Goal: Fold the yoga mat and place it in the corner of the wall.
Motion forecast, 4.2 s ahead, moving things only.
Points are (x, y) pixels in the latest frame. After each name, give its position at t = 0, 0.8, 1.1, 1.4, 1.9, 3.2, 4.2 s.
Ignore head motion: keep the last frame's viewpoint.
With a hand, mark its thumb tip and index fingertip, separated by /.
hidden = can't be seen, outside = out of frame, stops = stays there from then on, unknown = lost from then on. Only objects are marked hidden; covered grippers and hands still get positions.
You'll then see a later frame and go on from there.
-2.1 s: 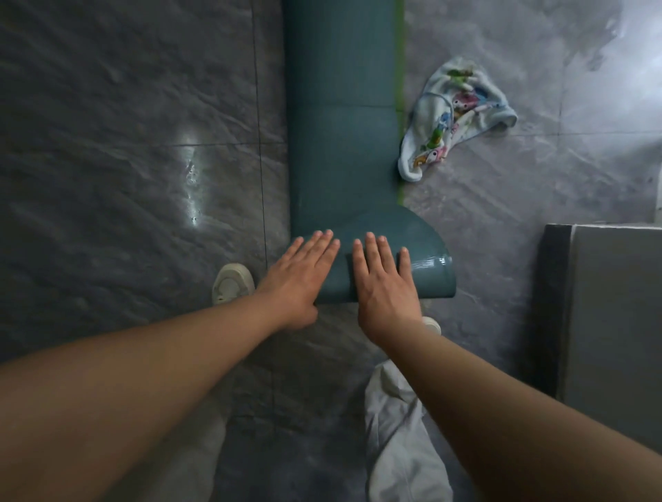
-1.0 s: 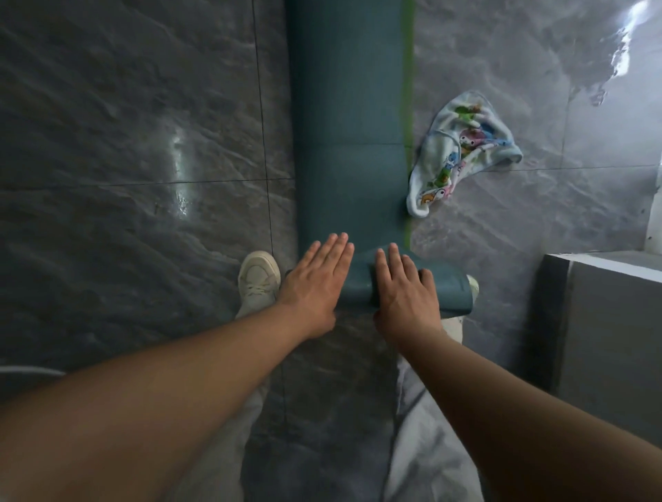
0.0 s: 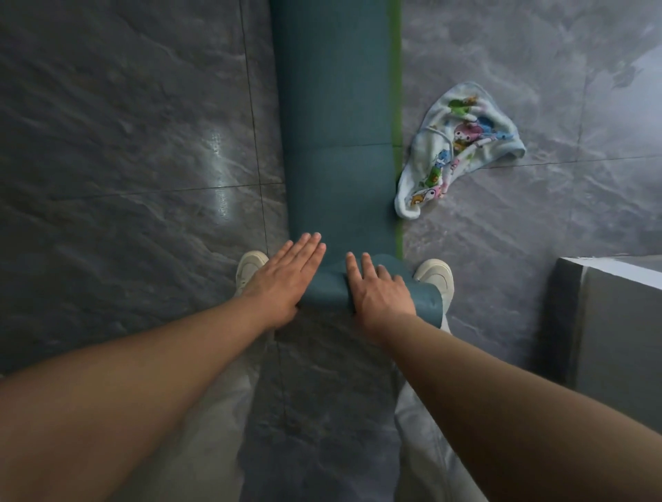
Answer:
teal yoga mat: (342, 166) (319, 127) (321, 130) (324, 129) (332, 134) (338, 147) (341, 177)
left hand: (296, 302)/(320, 240) (293, 210)/(296, 152) (293, 192)/(300, 145) (292, 177)/(305, 142) (300, 178)/(308, 140) (306, 193)/(316, 157) (325, 268)/(335, 230)
right hand: (356, 304)/(351, 249) (340, 209)/(337, 161) (345, 193)/(343, 146) (350, 185)/(347, 144) (341, 187)/(350, 144) (341, 195)/(351, 146) (355, 240)/(357, 206)

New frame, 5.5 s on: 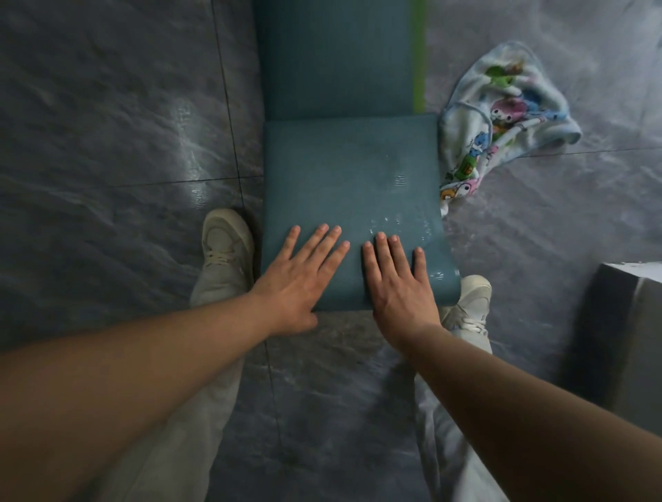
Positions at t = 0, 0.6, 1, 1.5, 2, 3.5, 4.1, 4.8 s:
teal yoga mat: (350, 166) (350, 173) (330, 217) (325, 228) (322, 184) outside outside outside
left hand: (317, 315)/(344, 239) (301, 319)/(340, 263) (288, 388)/(324, 319) (287, 407)/(324, 336) (283, 347)/(322, 272) (277, 82)/outside (265, 50)/outside (270, 22)/outside
right hand: (379, 290)/(374, 243) (382, 311)/(372, 254) (367, 363)/(352, 308) (369, 382)/(351, 325) (360, 344)/(352, 261) (354, 70)/outside (350, 70)/outside (323, 27)/outside

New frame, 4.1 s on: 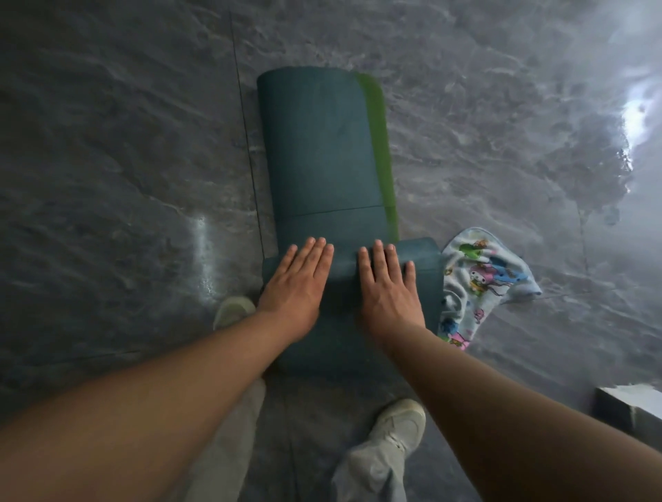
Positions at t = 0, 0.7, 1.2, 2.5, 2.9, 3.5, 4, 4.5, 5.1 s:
teal yoga mat: (341, 228) (324, 199) (325, 200) (338, 247) (339, 261) (337, 233) (333, 219) (344, 213) (312, 145)
left hand: (309, 291)/(326, 237) (302, 240)/(312, 205) (300, 236)/(313, 204) (332, 377)/(336, 310) (319, 351)/(333, 305) (318, 353)/(333, 280) (316, 323)/(335, 279) (327, 331)/(350, 270) (310, 258)/(326, 173)
right hand: (365, 295)/(368, 244) (339, 244)/(341, 208) (342, 244)/(339, 207) (359, 353)/(358, 307) (361, 358)/(358, 318) (367, 333)/(362, 288) (368, 327)/(363, 278) (371, 320)/(367, 268) (348, 250)/(354, 187)

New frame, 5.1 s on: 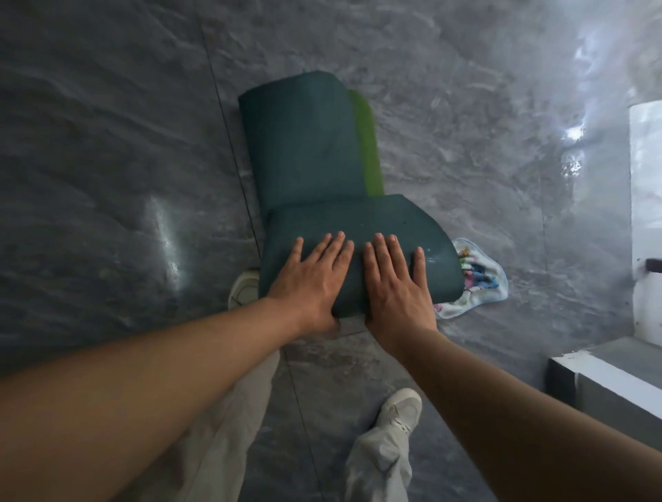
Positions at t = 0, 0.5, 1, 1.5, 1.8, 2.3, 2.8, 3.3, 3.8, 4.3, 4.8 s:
teal yoga mat: (331, 207) (326, 145) (338, 114) (318, 101) (316, 100) (316, 112) (319, 103) (319, 122) (327, 85) (344, 5) hidden
left hand: (342, 318)/(348, 236) (341, 235)/(324, 156) (321, 169)/(313, 95) (299, 73)/(295, 28) (282, 98)/(286, 48) (263, 120)/(274, 92) (303, 191)/(311, 147) (299, 199)/(311, 166) (286, 167)/(307, 103) (269, 80)/outside unknown
right hand: (373, 305)/(374, 246) (350, 240)/(347, 160) (349, 168)/(349, 96) (332, 120)/(327, 53) (313, 127)/(312, 61) (307, 131)/(306, 75) (325, 162)/(333, 124) (332, 220)/(336, 169) (347, 167)/(342, 113) (363, 72)/(360, 20) unknown

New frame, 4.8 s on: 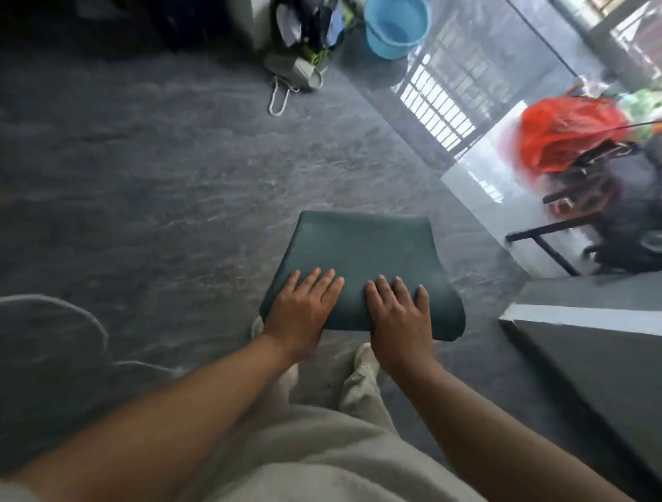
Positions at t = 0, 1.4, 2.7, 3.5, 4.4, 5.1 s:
teal yoga mat: (362, 271) outside outside outside outside outside
left hand: (317, 324)/(331, 283) outside outside outside outside outside
right hand: (385, 325)/(377, 291) outside outside outside outside outside

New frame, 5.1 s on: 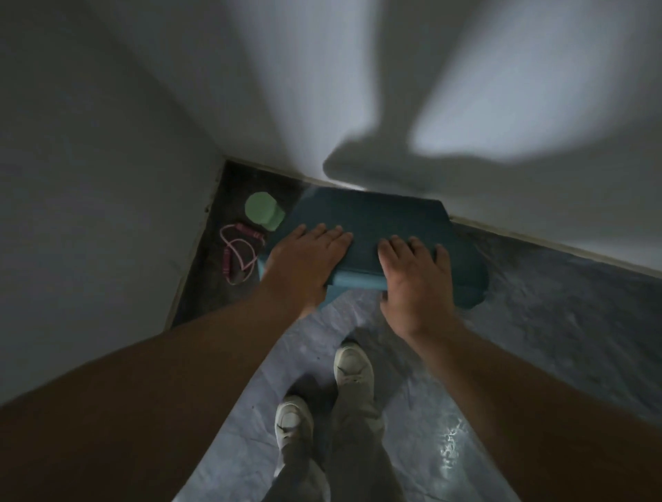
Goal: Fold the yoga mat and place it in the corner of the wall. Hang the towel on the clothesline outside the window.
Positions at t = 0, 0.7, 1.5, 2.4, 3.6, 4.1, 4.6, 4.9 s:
teal yoga mat: (372, 243) (340, 278) (332, 271) (319, 283) (325, 258) (353, 239) stops
left hand: (327, 277)/(349, 226) (309, 310)/(327, 276) (292, 331)/(315, 299) (282, 370)/(296, 336) (279, 324)/(295, 296) (258, 374)/(272, 329) outside unknown
right hand: (383, 295)/(384, 244) (347, 329)/(350, 288) (339, 339)/(337, 302) (316, 366)/(309, 332) (322, 326)/(316, 284) (315, 364)/(302, 322) outside unknown

